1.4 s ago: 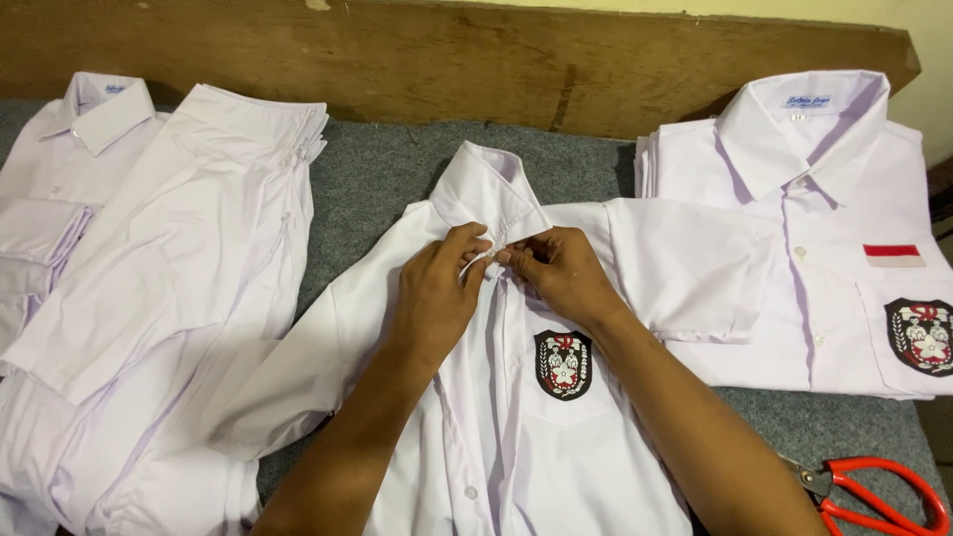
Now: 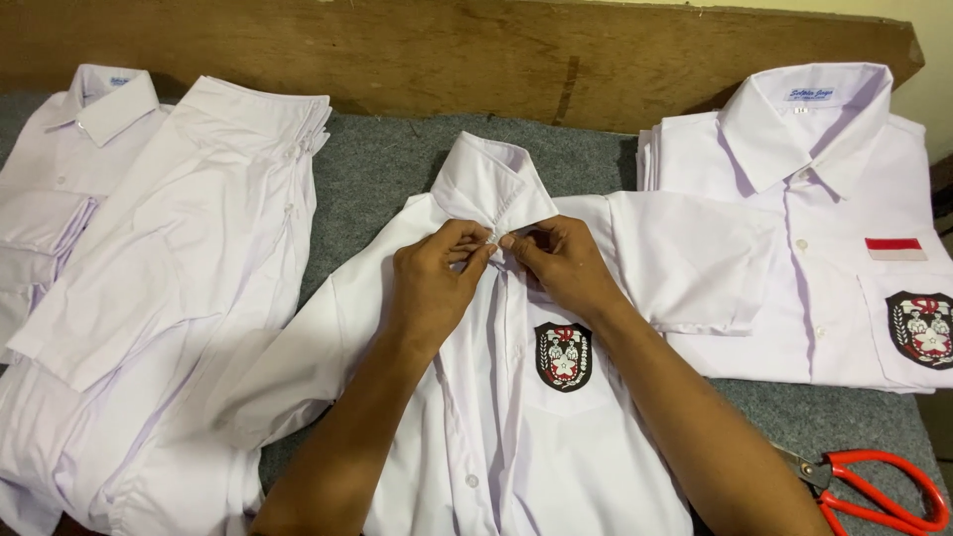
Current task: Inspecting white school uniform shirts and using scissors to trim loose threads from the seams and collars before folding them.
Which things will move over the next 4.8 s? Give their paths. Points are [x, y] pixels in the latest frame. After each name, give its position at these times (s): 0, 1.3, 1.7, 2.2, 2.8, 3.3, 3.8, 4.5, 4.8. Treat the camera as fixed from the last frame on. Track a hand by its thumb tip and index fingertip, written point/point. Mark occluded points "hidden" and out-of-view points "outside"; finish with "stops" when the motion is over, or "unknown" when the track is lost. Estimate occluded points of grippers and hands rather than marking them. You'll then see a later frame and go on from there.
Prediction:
left hand: [488, 248]/[483, 238] [487, 248]/[483, 237] [487, 241]/[478, 230] [482, 237]/[466, 231] [491, 243]/[481, 235] [487, 244]/[493, 245] [486, 241]/[484, 246] [478, 244]/[488, 252] [486, 242]/[497, 251]
right hand: [499, 242]/[496, 246] [496, 249]/[495, 241] [488, 252]/[492, 239] [486, 254]/[493, 244] [489, 254]/[500, 240] [487, 260]/[495, 250] [490, 256]/[502, 247] [480, 264]/[488, 245] [477, 267]/[490, 250]

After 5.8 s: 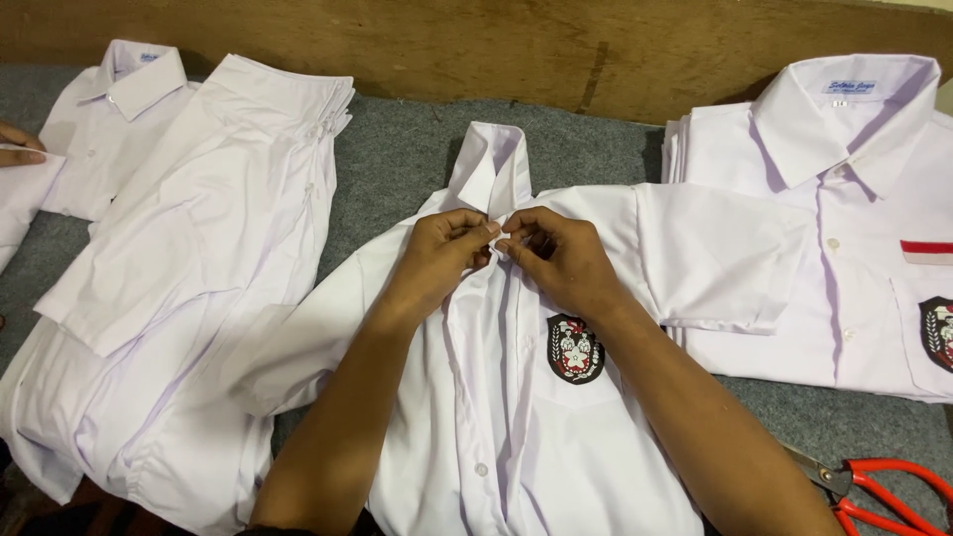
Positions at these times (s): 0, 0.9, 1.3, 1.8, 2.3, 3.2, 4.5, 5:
left hand: [496, 228]/[499, 234] [498, 231]/[504, 247] [504, 232]/[511, 245] [500, 232]/[504, 242] [493, 255]/[501, 245] [468, 208]/[463, 167] [449, 186]/[464, 217] [447, 184]/[437, 225]
right hand: [504, 244]/[506, 228] [499, 243]/[499, 224] [520, 237]/[510, 228] [509, 242]/[503, 229] [522, 215]/[517, 202] [496, 247]/[519, 187] [494, 236]/[496, 232] outside

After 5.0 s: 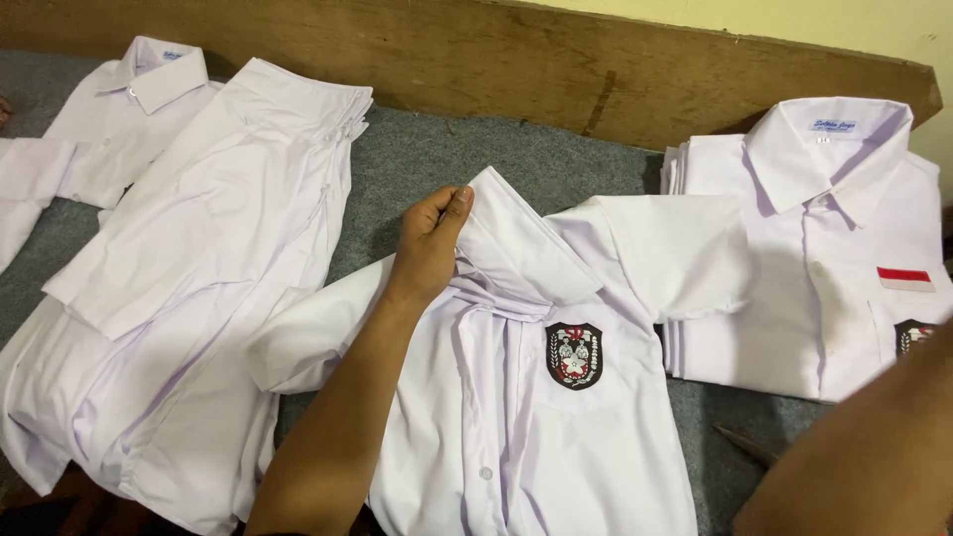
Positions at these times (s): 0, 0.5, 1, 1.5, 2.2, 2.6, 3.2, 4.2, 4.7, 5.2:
left hand: [466, 191]/[454, 229] [473, 196]/[462, 234] [508, 227]/[504, 223] [513, 235]/[511, 224] [501, 229]/[520, 236] [527, 244]/[521, 250] [539, 250]/[526, 251] [494, 224]/[499, 206] [480, 200]/[448, 165] [527, 234]/[513, 195]
right hand: [941, 69]/[942, 75] [718, 132]/[714, 129] [508, 244]/[546, 272] [534, 221]/[533, 216] [543, 241]/[521, 221] [541, 240]/[526, 228] [555, 239]/[533, 242] [554, 215]/[553, 211] [574, 189]/[577, 213] [519, 223]/[514, 208]

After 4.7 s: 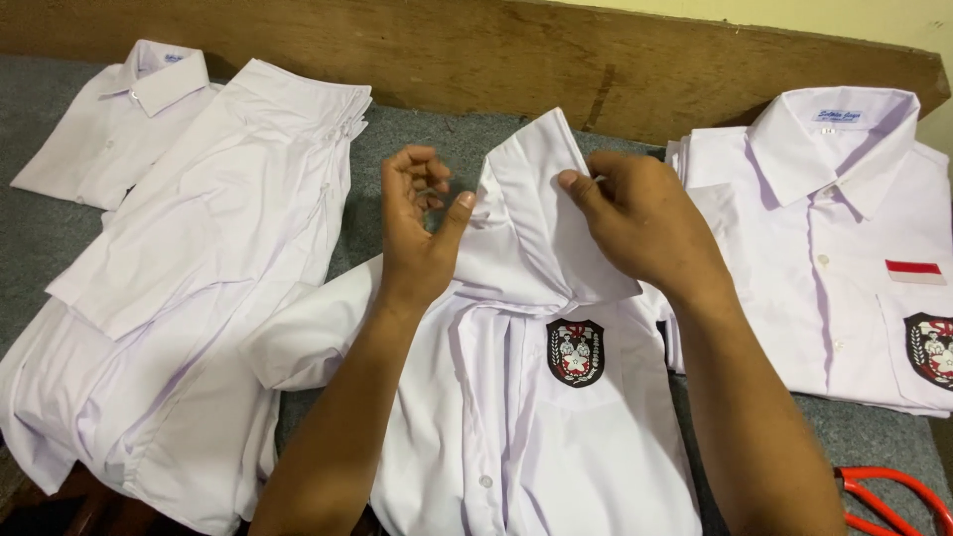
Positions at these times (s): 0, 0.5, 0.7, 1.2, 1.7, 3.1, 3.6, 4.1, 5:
left hand: [472, 195]/[440, 160] [519, 228]/[507, 190] [517, 233]/[503, 195] [504, 253]/[508, 193] [469, 247]/[499, 194] [471, 238]/[490, 241] [473, 228]/[481, 255] [459, 200]/[482, 222] [422, 182]/[443, 174]
right hand: [568, 183]/[572, 207] [512, 217]/[508, 202] [517, 220]/[506, 200] [508, 220]/[517, 195] [535, 212]/[516, 172] [523, 215]/[526, 221] [519, 208]/[524, 207] [534, 213]/[527, 209] [519, 235]/[506, 226]

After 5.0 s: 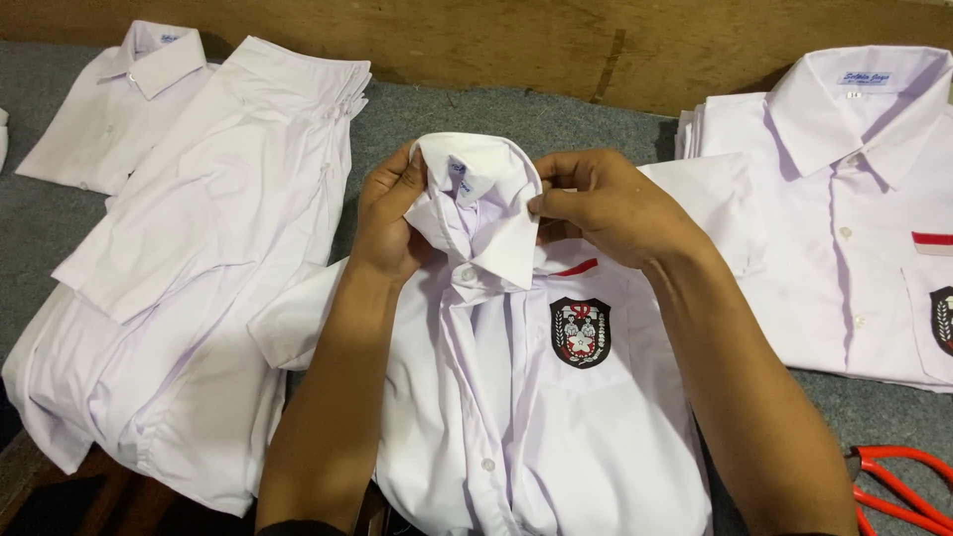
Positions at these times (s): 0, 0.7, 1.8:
left hand: [423, 155]/[446, 147] [468, 192]/[471, 219] [409, 149]/[415, 193]
right hand: [524, 208]/[511, 200] [505, 187]/[496, 179] [501, 180]/[483, 197]

